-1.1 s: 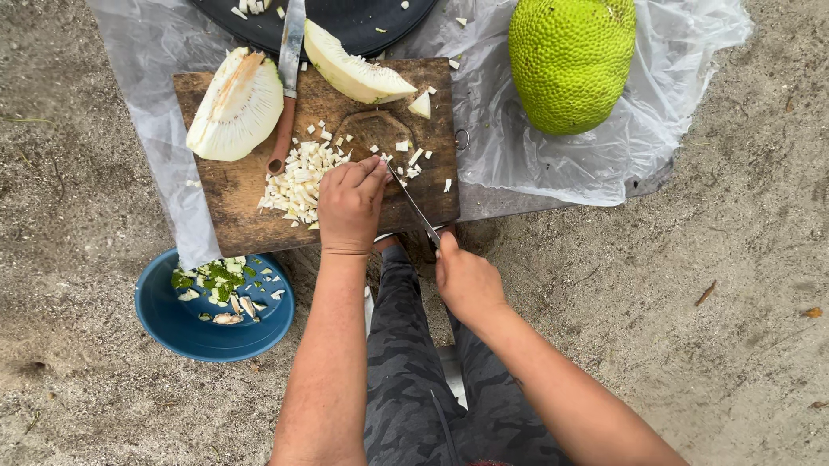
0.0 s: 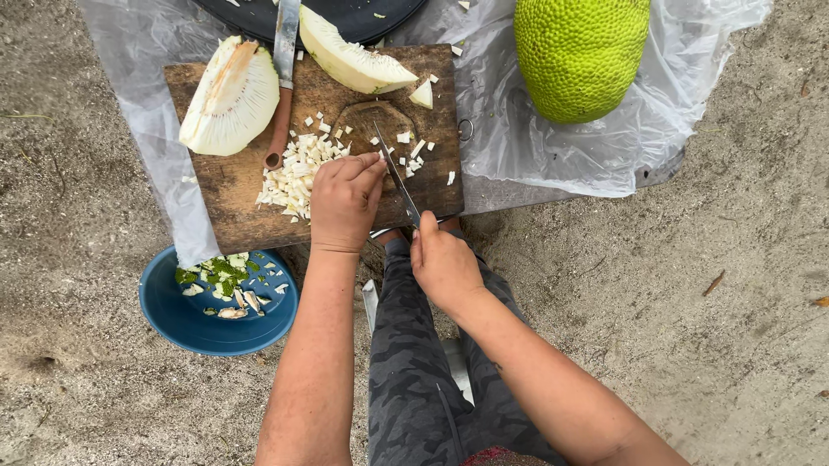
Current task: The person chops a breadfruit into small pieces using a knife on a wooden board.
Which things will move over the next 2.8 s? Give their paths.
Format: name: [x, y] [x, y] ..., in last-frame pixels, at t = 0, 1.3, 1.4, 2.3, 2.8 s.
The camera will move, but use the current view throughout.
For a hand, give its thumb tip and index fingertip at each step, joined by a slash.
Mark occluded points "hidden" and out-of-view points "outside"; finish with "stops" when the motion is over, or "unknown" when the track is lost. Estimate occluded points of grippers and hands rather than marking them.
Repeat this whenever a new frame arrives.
small dark-bladed kitchen knife: [403, 190] [392, 174] [390, 171] [458, 206] [398, 225]
handful of white breadfruit pieces: [386, 157] [382, 156] [382, 156] [394, 166] [333, 154]
left hand: [380, 174]/[381, 162] [376, 174]/[380, 163] [375, 174]/[379, 162] [406, 176]/[389, 149] [378, 182]/[372, 172]
right hand: [416, 234]/[426, 231] [408, 218]/[418, 212] [406, 215]/[417, 211] [462, 247]/[472, 245] [408, 271]/[418, 265]

